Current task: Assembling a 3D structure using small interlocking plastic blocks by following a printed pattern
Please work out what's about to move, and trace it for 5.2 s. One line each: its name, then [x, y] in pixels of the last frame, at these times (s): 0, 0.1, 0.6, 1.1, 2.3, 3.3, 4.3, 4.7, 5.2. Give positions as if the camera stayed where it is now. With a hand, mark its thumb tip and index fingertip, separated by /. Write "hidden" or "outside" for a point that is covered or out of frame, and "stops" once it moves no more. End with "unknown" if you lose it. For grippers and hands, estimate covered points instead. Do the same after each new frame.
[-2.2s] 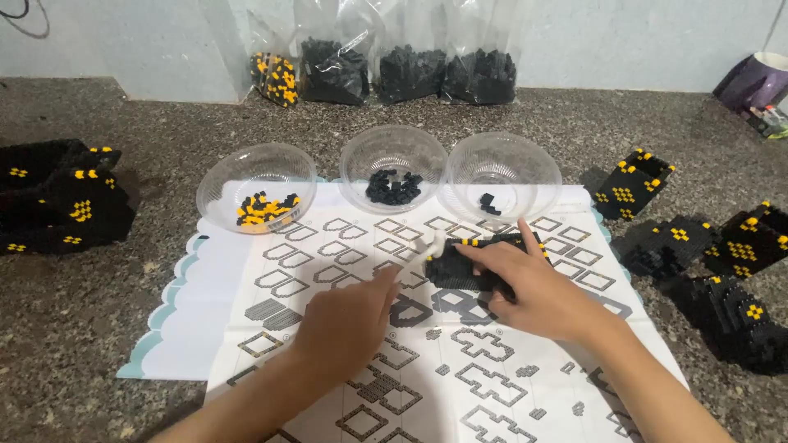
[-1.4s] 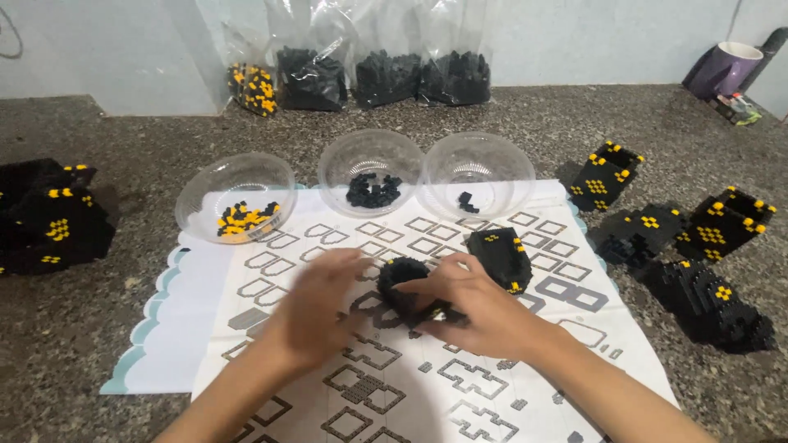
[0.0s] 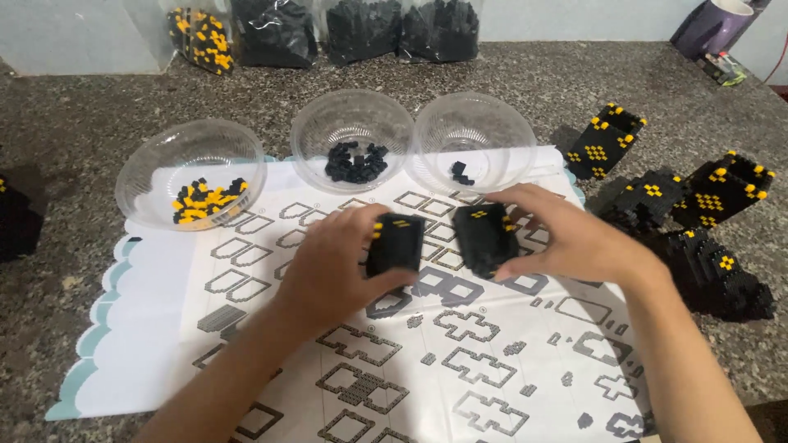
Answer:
short black block foot piece: [395, 246] [400, 248] [400, 249] [396, 248] [387, 271] [391, 276] stops
short black block foot piece: [485, 239] [470, 243] [455, 247] [451, 247] [456, 267] [455, 273] stops
left hand: [419, 278]/[392, 219] [406, 297]/[393, 214] [412, 293]/[397, 200] [410, 292]/[395, 195] [406, 239]/[404, 226] [413, 241]/[407, 219] stops
right hand: [499, 278]/[485, 198] [483, 286]/[470, 206] [452, 287]/[453, 205] [453, 292]/[451, 206] [448, 252]/[442, 217] [444, 245]/[438, 230] [442, 250]/[437, 233] stops

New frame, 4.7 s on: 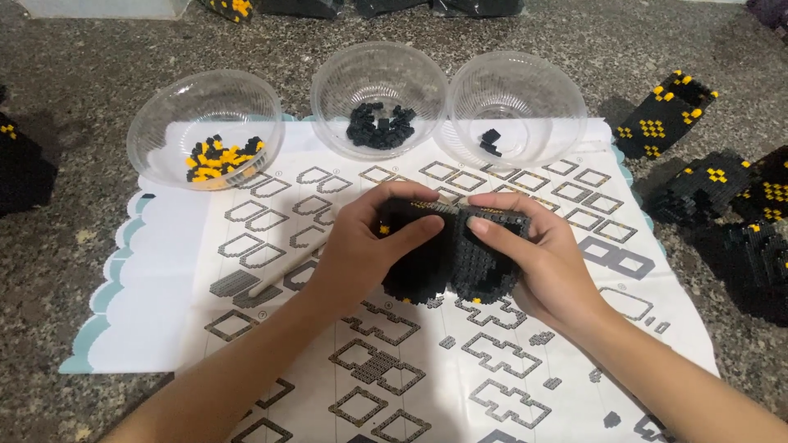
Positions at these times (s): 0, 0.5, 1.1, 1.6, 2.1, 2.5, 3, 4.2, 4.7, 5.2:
short black block foot piece: [415, 255] [416, 255] [415, 257] [416, 256] [415, 258] [415, 257] [417, 258] [430, 258] [419, 220] [403, 249]
short black block foot piece: [488, 255] [488, 255] [488, 258] [487, 257] [487, 259] [489, 259] [488, 260] [515, 272] [503, 239] [487, 246]
left hand: [442, 223]/[435, 194] [441, 222]/[435, 194] [440, 224]/[434, 198] [443, 221]/[434, 197] [443, 223]/[435, 204] [441, 222]/[433, 204] [445, 221]/[431, 205] [465, 293]/[450, 227] [447, 243]/[438, 191] [412, 203]/[412, 188]
right hand: [471, 225]/[467, 204] [469, 227]/[468, 206] [471, 222]/[464, 200] [470, 223]/[467, 205] [467, 223]/[464, 202] [470, 222]/[468, 204] [469, 223]/[467, 203] [490, 286]/[513, 230] [469, 251]/[485, 207] [476, 203]/[483, 191]

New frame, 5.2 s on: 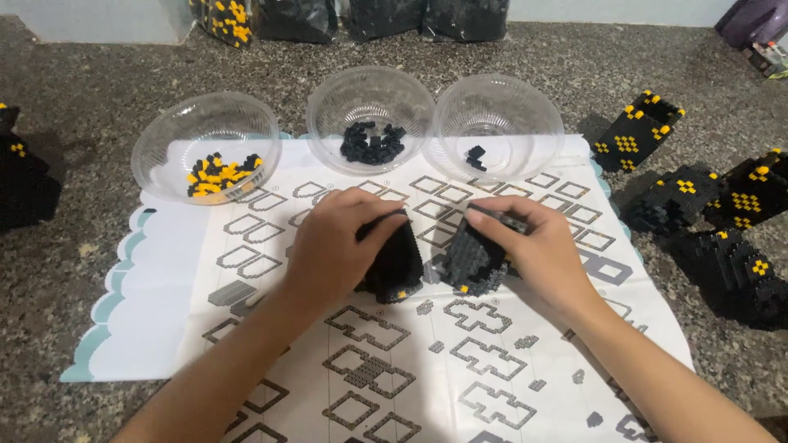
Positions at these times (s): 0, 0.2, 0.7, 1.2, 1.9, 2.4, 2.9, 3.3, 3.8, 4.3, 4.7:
short black block foot piece: [393, 258] [396, 264] [393, 252] [402, 249] [398, 252] [396, 236] [389, 236] [375, 255] [375, 255] [375, 255] [386, 259]
short black block foot piece: [474, 256] [466, 265] [460, 248] [467, 250] [457, 257] [456, 245] [456, 254] stops
tall black and yellow block tube: [637, 133] [637, 133] [637, 133] [637, 133] [637, 133] [637, 133] [644, 129] [473, 163] [386, 201] [393, 198] [393, 197]
left hand: [402, 216]/[402, 203] [407, 221]/[409, 209] [400, 296]/[422, 209] [400, 263]/[428, 224] [396, 297]/[422, 206] [393, 287]/[411, 190] [386, 289]/[393, 182] [376, 222]/[380, 151] [388, 240]/[372, 157] [406, 240]/[381, 157] [394, 239]/[386, 175]
right hand: [463, 216]/[469, 205] [450, 225]/[452, 214] [457, 296]/[449, 209] [464, 265]/[440, 220] [453, 323]/[440, 210] [466, 314]/[458, 199] [628, 129]/[658, 86] [474, 190]/[447, 123] [403, 239]/[406, 132] [403, 238]/[399, 180] [407, 242]/[398, 184]

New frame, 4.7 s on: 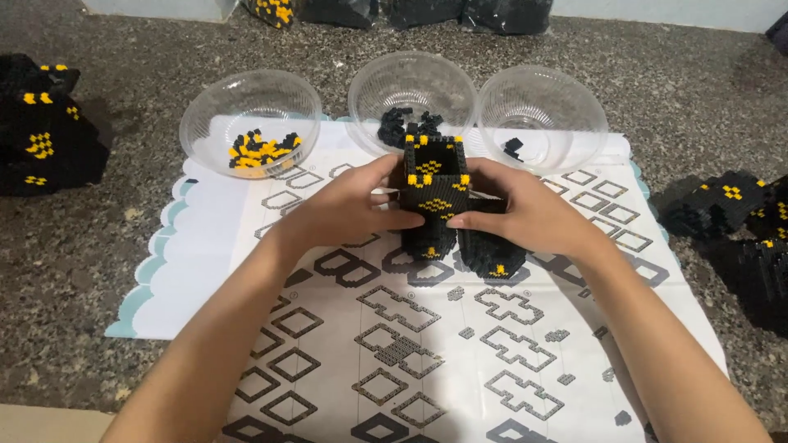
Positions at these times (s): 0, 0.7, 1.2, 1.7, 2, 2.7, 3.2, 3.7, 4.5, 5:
tall black and yellow block tube: [435, 182] [431, 192] [423, 201] [427, 201] [426, 200] [427, 201] [434, 207] [436, 204] [488, 143] [580, 92]
left hand: [435, 223]/[427, 161] [396, 229]/[413, 186] [387, 241]/[424, 157] [395, 247]/[426, 157] [402, 236]/[431, 162] [401, 236]/[429, 169] [375, 168]/[389, 110] [285, 80]/[316, 71] [318, 94]/[346, 90] [341, 110]/[364, 108]
right hand: [446, 227]/[439, 170] [448, 228]/[439, 181] [447, 222]/[450, 223] [446, 297]/[468, 241] [441, 290]/[446, 228] [441, 287]/[444, 224] [457, 270]/[448, 221] [442, 261]/[451, 204] [478, 201]/[494, 142] [561, 140]/[536, 141]

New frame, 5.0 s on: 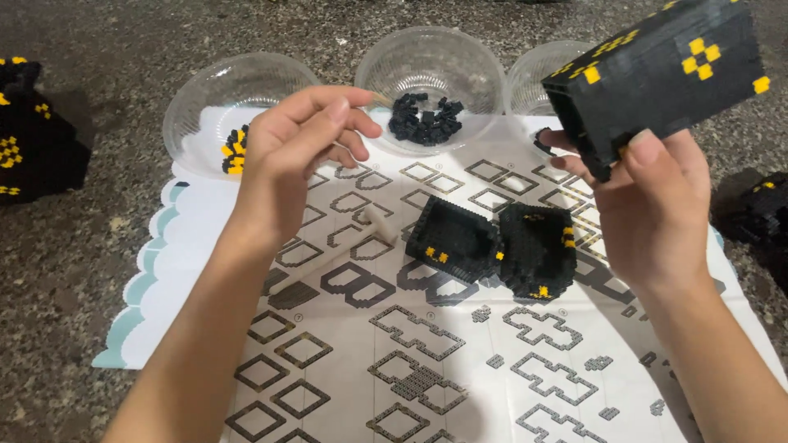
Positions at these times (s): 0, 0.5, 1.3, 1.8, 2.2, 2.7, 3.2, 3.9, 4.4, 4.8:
short black block foot piece: [452, 240] [452, 240] [483, 254] stops
tall black and yellow block tube: [659, 84] [552, 127] [451, 213] [445, 207] stops
left hand: [345, 108]/[372, 104] [384, 154]/[404, 85] [451, 249]/[470, 165] [443, 252]/[466, 163] [431, 261]/[459, 168] [430, 262]/[457, 169] [430, 259]/[460, 173] [435, 260]/[462, 173] [428, 262]/[462, 171] [431, 264]/[466, 167]
right hand: [626, 145]/[586, 142] [526, 207]/[558, 127] [499, 280]/[490, 208] [491, 279]/[478, 215] [489, 280]/[481, 222] [488, 281]/[480, 223] [489, 280]/[482, 223] [697, 361]/[678, 356] [639, 431]/[599, 366] [477, 170]/[476, 165]

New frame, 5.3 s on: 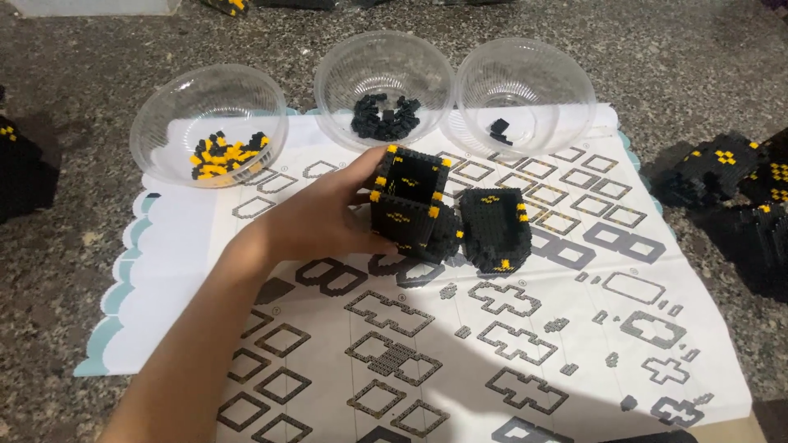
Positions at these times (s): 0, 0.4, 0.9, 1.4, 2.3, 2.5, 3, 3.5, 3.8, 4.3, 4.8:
short black block foot piece: [440, 239] [430, 240] [429, 242] [422, 236] [410, 225] [410, 225] [410, 225] [410, 225] [410, 225] [410, 225] [415, 234]
tall black and yellow block tube: [409, 198] [408, 187] [407, 188] [404, 192] [662, 85] [659, 93] [653, 105] [653, 105] [653, 105] [653, 105] hidden
tall black and yellow block tube: [771, 170] [771, 170] [771, 170] [771, 170] [771, 170] [771, 170] [771, 170] [749, 122] [726, 116] hidden hidden
left hand: [399, 252]/[420, 174] [384, 240]/[403, 132] [418, 246]/[412, 133] [425, 241]/[413, 131] [355, 127]/[390, 112] [355, 126]/[389, 111] [319, 107]/[367, 97] [343, 124]/[372, 113] [319, 119]/[339, 118] [232, 116]/[233, 114] [224, 166]/[240, 167]
right hand: outside/[193, 388] [438, 369]/[435, 310] [527, 273]/[497, 221] [414, 264]/[452, 152] [627, 100]/[721, 72] [619, 104]/[718, 78] [739, 120]/outside [780, 134]/outside [719, 72]/[746, 20] [440, 240]/[425, 181] [434, 283]/[420, 242]

